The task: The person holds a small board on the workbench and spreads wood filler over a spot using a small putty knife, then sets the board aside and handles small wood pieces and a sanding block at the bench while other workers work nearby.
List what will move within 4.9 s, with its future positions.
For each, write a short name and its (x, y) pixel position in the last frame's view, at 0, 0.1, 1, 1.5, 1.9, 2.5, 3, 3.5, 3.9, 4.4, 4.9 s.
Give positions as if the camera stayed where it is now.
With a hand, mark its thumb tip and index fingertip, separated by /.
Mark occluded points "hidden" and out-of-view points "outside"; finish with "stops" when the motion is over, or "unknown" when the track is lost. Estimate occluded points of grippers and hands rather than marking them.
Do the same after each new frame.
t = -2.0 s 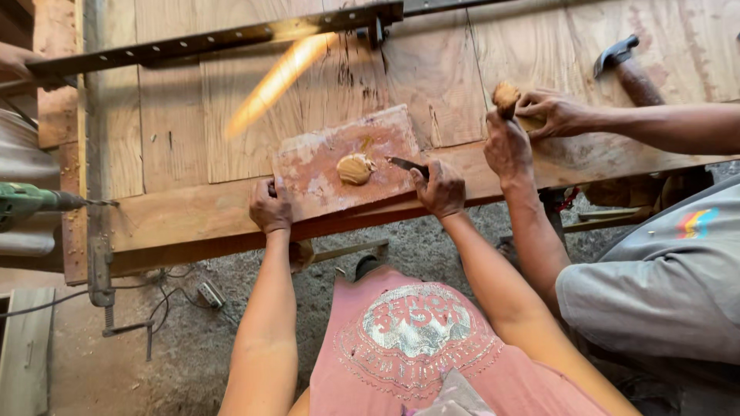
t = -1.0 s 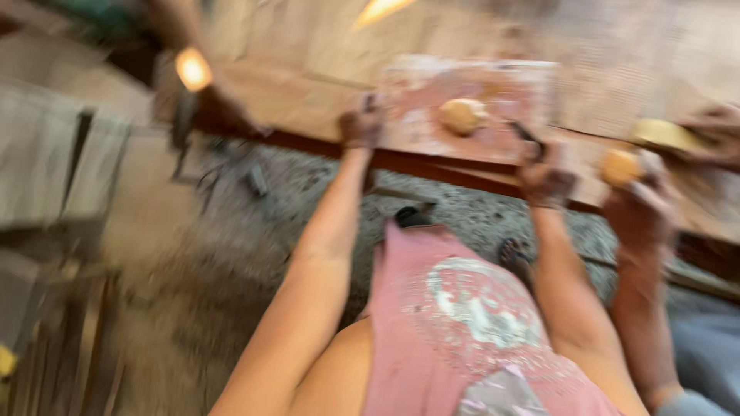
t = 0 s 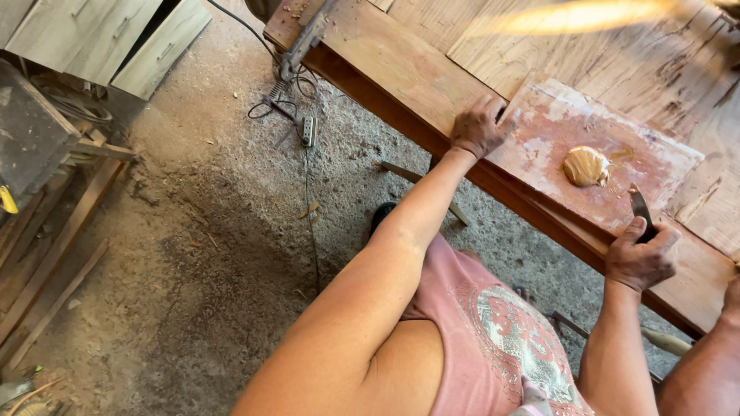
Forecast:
small stained board with wood filler: (595, 156) (595, 156) (569, 161) stops
small putty knife: (641, 213) (642, 212) (559, 195) (546, 199) (584, 239) (640, 239) (635, 219) (630, 217) (634, 239) stops
left hand: (523, 105)/(508, 106) (523, 107)/(507, 106) (428, 158)/(431, 125) (417, 158)/(427, 122) (432, 165)/(424, 121) (433, 171)/(418, 131) (434, 171)/(418, 126) (441, 165)/(426, 115) (406, 153)/(412, 144) (487, 195)/(477, 193) (390, 149)/(387, 151)
right hand: (638, 220)/(652, 226) (640, 219)/(652, 226) (550, 210)/(561, 211) (539, 213)/(557, 212) (570, 249)/(587, 252) (637, 255)/(649, 252) (640, 231)/(656, 225) (630, 233)/(650, 222) (572, 215)/(586, 206) (682, 311)/(700, 321) (595, 195)/(603, 186)

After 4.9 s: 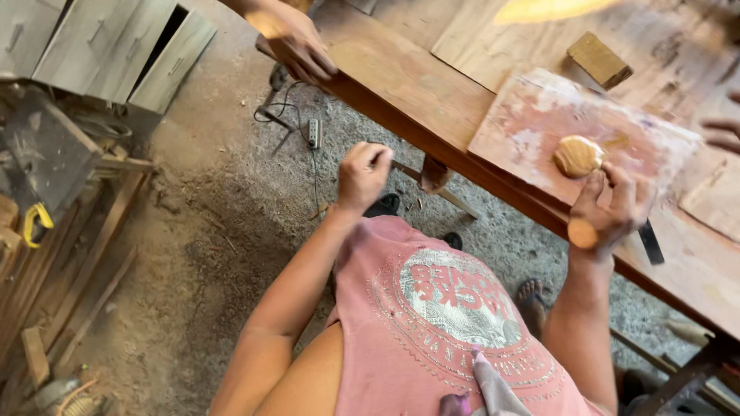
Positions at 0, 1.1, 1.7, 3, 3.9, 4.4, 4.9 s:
small putty knife: (645, 235) (645, 235) (645, 235) (645, 235) (645, 235) (633, 199) (635, 199)
small wooden block: (599, 60) (523, 29) (336, 104) (335, 80) stops
long metal bar clamp: hidden (306, 56) (300, 50) (311, 55) (292, 42) stops
left hand: (388, 151)/(386, 153) (309, 94)/(305, 99) (299, 98)/(296, 103) (301, 106)/(296, 105) (458, 151)/(456, 116) (501, 120)/(494, 99) (499, 120)/(492, 99)
right hand: (597, 184)/(604, 175) (536, 59)/(541, 53) (341, 123)/(348, 127) (327, 109)/(345, 112) (606, 225)/(617, 236) (646, 219)/(649, 214) (644, 226)/(652, 216)

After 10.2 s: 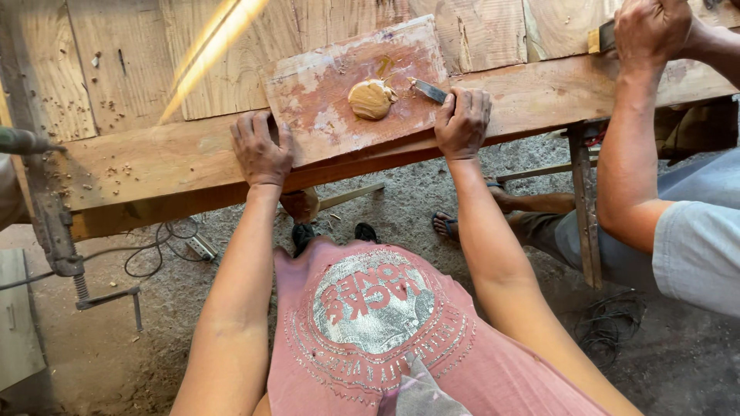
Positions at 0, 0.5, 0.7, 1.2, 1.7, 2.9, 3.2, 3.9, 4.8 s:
small stained board with wood filler: (358, 90) (358, 90) (358, 90) (358, 90) (353, 90) (321, 122) (335, 118) (362, 87) (359, 86)
small putty knife: (429, 91) (429, 92) (429, 93) (442, 97) (462, 146) (409, 119) (457, 125) (462, 117) (464, 120)
left hand: (285, 125)/(267, 112) (285, 126)/(266, 111) (283, 124)/(267, 112) (285, 122)/(270, 111) (289, 136)/(277, 126) (262, 188)/(264, 186) (278, 199)/(275, 190) (273, 124)/(269, 143) (290, 145)/(277, 155)
right hand: (449, 93)/(454, 87) (448, 93)/(452, 87) (449, 91)/(452, 87) (458, 103)/(460, 85) (468, 164)/(471, 157) (425, 132)/(425, 126) (461, 138)/(465, 134) (468, 132)/(473, 125) (470, 129)/(475, 127)

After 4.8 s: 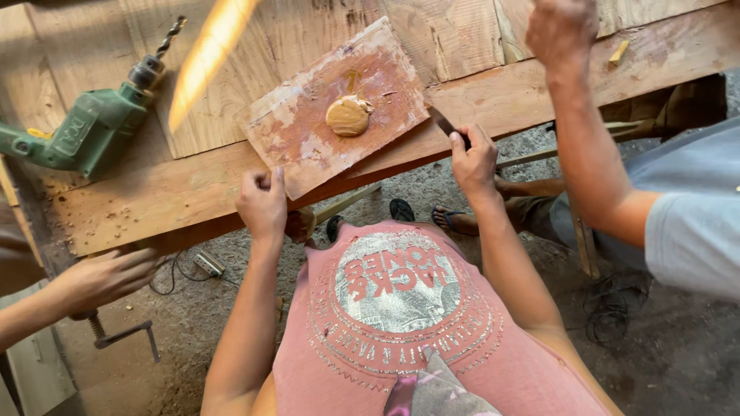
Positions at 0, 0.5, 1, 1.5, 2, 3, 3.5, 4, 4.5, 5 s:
small putty knife: (446, 126) (430, 154) (469, 96) (468, 97) (486, 84) (474, 89) (482, 92) (477, 139) (470, 116) (455, 98)
left hand: (278, 168)/(267, 178) (281, 192)/(285, 207) (282, 191)/(282, 211) (280, 192)/(277, 214) (282, 191)/(276, 209) (282, 187)/(277, 206) (270, 182)/(278, 197) (273, 179)/(273, 186) (356, 166)/(350, 170) (348, 163)/(342, 168)
right hand: (454, 135)/(458, 132) (443, 164)/(447, 156) (468, 109)/(503, 73) (464, 106)/(479, 97) (484, 93)/(492, 100) (471, 97)/(480, 102) (477, 100)/(486, 104) (472, 150)/(479, 148) (478, 124)/(482, 118) (472, 113)/(475, 92)

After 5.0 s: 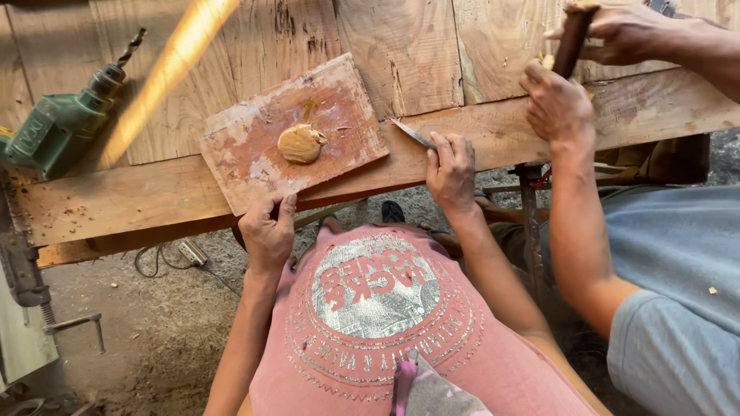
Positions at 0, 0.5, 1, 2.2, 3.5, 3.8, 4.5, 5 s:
small putty knife: (415, 135) (420, 143) (429, 150) stops
right hand: (430, 153)/(434, 133) (433, 164)/(444, 142) (465, 143)/(474, 132) (473, 112)/(481, 100) (499, 106)/(502, 103) (516, 110)/(524, 103) (487, 103)/(489, 97) (496, 101)/(497, 91)

